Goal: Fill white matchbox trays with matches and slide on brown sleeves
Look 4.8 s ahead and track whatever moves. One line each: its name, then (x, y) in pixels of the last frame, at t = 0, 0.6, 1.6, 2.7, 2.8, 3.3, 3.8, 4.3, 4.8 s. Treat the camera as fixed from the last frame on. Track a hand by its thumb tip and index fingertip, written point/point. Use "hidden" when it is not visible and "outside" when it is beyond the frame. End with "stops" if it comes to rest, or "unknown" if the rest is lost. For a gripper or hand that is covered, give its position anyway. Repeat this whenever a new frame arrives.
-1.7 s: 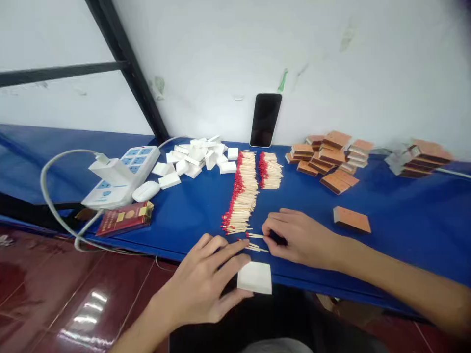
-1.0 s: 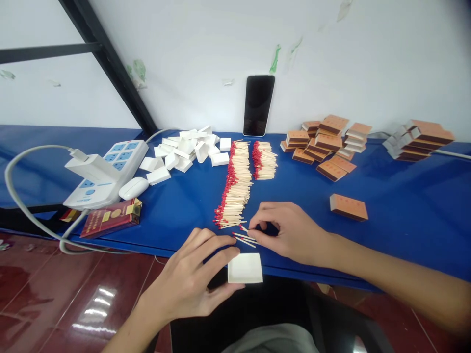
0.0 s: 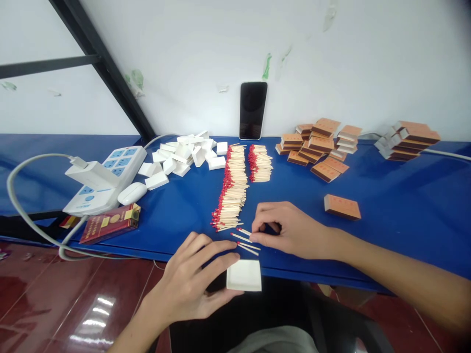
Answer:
white matchbox tray: (244, 276) (249, 281) (231, 258) (224, 255) (223, 254) (229, 256) (229, 265) stops
small bunch of red-tipped matches: (247, 241) (249, 241) (247, 239) (226, 260) (224, 260) (230, 261) (227, 269) stops
left hand: (239, 286)/(238, 260) (246, 289)/(244, 261) (226, 272)/(227, 245) (230, 267)/(226, 247) (231, 268)/(227, 246) (232, 272)/(226, 246) (224, 280)/(222, 255) (224, 281)/(222, 256) (223, 277)/(221, 255)
right hand: (253, 237)/(257, 241) (250, 236)/(252, 234) (252, 244)/(250, 245) (242, 258)/(240, 265) (240, 259)/(236, 265) (242, 255)/(247, 266) (236, 227)/(237, 235) stops

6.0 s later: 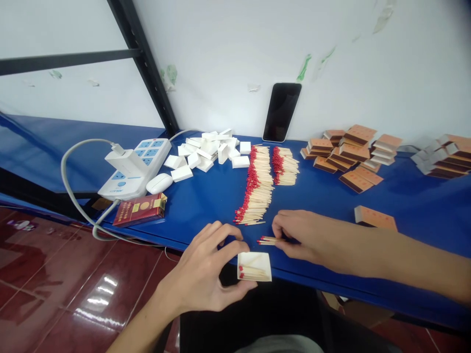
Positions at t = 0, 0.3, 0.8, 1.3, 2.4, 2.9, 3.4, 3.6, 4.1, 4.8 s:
white matchbox tray: (255, 267) (255, 260) (252, 257) (254, 253) (255, 259) (253, 257) (266, 254) stops
small bunch of red-tipped matches: (269, 240) (269, 237) (252, 261) (253, 257) hidden hidden hidden hidden hidden hidden
small bunch of red-tipped matches: hidden hidden hidden hidden (254, 234) (246, 228) (254, 229) (259, 230) (257, 232) (261, 229)
left hand: (248, 279)/(247, 257) (250, 273)/(248, 250) (255, 270)/(250, 247) (253, 269)/(255, 247) (246, 267)/(248, 239) (246, 269)/(245, 246) (269, 281)/(257, 241) (256, 287)/(254, 235) (240, 232)/(244, 228) (237, 231)/(241, 227)
right hand: (277, 240)/(289, 246) (282, 235)/(285, 242) (269, 263)/(270, 272) (276, 256)/(277, 270) (263, 229)/(263, 238) (256, 225)/(252, 229) (266, 225)/(268, 233) (275, 229)/(278, 236) (273, 227)/(277, 235) (275, 229)/(271, 232)

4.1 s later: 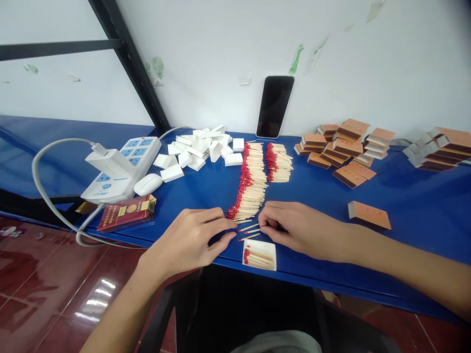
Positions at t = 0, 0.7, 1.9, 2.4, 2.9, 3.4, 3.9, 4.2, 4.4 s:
small bunch of red-tipped matches: (250, 232) (255, 229) (258, 231) (258, 232) (256, 234) (258, 230) (256, 229) (259, 231) (264, 233)
left hand: (233, 233)/(237, 229) (230, 232)/(234, 228) (232, 234)/(237, 223) (230, 233)/(236, 219) (235, 224)/(238, 226) (249, 226)/(250, 227) (243, 227)/(248, 223) (232, 228)/(237, 224) (235, 228)/(241, 222)
right hand: (267, 227)/(271, 235) (268, 229)/(265, 232) (269, 231)/(263, 233) (269, 232)/(262, 234) (266, 233)/(260, 236) (267, 232)/(261, 233) (266, 230)/(259, 229) (273, 232)/(266, 233) (276, 234)/(272, 236)

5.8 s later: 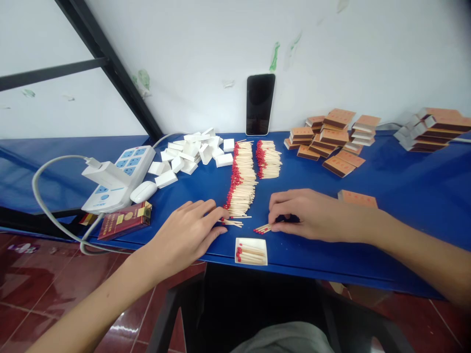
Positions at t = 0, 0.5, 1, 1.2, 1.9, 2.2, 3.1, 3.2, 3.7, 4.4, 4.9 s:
white matchbox tray: (251, 251) (251, 251) (251, 251) (251, 251) (251, 251) (251, 251) (251, 251) (251, 251) (251, 251) (251, 252) (241, 245)
small bunch of red-tipped matches: (263, 228) (262, 229) (261, 228) (263, 228) (260, 226) (261, 227) (267, 225) (267, 224) (251, 250) hidden hidden
small bunch of red-tipped matches: (232, 223) (235, 226) (243, 229) (243, 224) (241, 227) (241, 226) (234, 226) (233, 227) (241, 250) hidden hidden
left hand: (223, 226)/(226, 220) (227, 223)/(229, 225) (226, 225)/(238, 227) (233, 223)/(238, 220) (236, 226)/(233, 227) (234, 229)/(234, 232) (228, 222)/(227, 225) (227, 223)/(225, 227) (232, 249)/(235, 253) (244, 267)/(249, 245) (229, 257)/(227, 248)
right hand: (273, 227)/(271, 231) (271, 229)/(272, 233) (272, 227)/(275, 230) (277, 228)/(282, 233) (270, 226)/(275, 230) (271, 224)/(276, 230) (276, 224)/(281, 230) (276, 226)/(282, 230) (260, 248)/(269, 253) (277, 239)/(262, 237) (267, 224)/(264, 228)

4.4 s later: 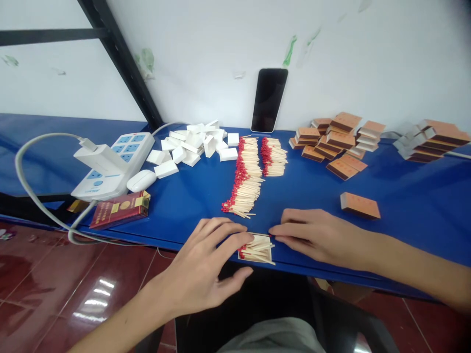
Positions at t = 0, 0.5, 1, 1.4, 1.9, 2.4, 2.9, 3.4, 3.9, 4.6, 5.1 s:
white matchbox tray: (255, 248) (245, 241) (245, 240) (249, 240) (253, 246) (262, 245) (283, 241) stops
small bunch of red-tipped matches: hidden hidden hidden hidden hidden hidden hidden (238, 222) (237, 228) (243, 233) (237, 237)
single red-tipped match: hidden (260, 222) (243, 241) hidden hidden hidden hidden hidden hidden hidden hidden
left hand: (248, 264)/(254, 241) (232, 253)/(231, 244) (237, 255)/(237, 247) (241, 256)/(244, 233) (243, 257)/(251, 241) (250, 258)/(259, 239) (230, 212)/(232, 208) (227, 224)/(230, 215) (232, 233)/(235, 227) (232, 230)/(237, 233) (230, 237)/(238, 227)
right hand: (282, 237)/(266, 234) (273, 221)/(268, 225) (252, 242)/(257, 253) (263, 248)/(253, 243) (263, 243)/(254, 246) (268, 257)/(277, 256) (255, 219)/(257, 216) (255, 224)/(257, 229) (247, 225)/(254, 229) (246, 214)/(250, 221) (259, 222)/(264, 232)

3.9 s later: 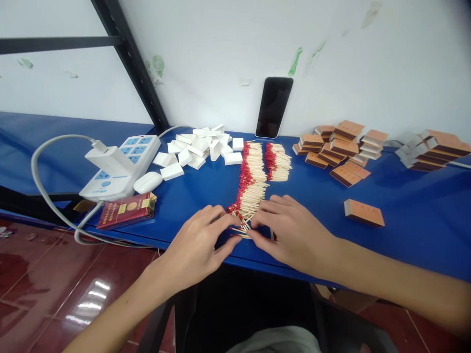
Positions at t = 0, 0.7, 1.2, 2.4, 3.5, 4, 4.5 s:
small bunch of red-tipped matches: (242, 232) (248, 237) (242, 241) (242, 237) (299, 243) hidden hidden
single red-tipped match: hidden hidden (256, 227) (272, 225) hidden hidden hidden
left hand: (237, 237)/(240, 231) (238, 234)/(242, 237) (236, 241)/(244, 231) (233, 232)/(233, 237) (280, 240)/(284, 246) (228, 220)/(230, 217) (234, 219)/(233, 223)
right hand: (252, 229)/(259, 233) (251, 219)/(255, 226) (264, 227)/(269, 237) (283, 226)/(286, 232) (324, 231)/(329, 241) (280, 227)/(277, 231) (272, 222)/(276, 228)

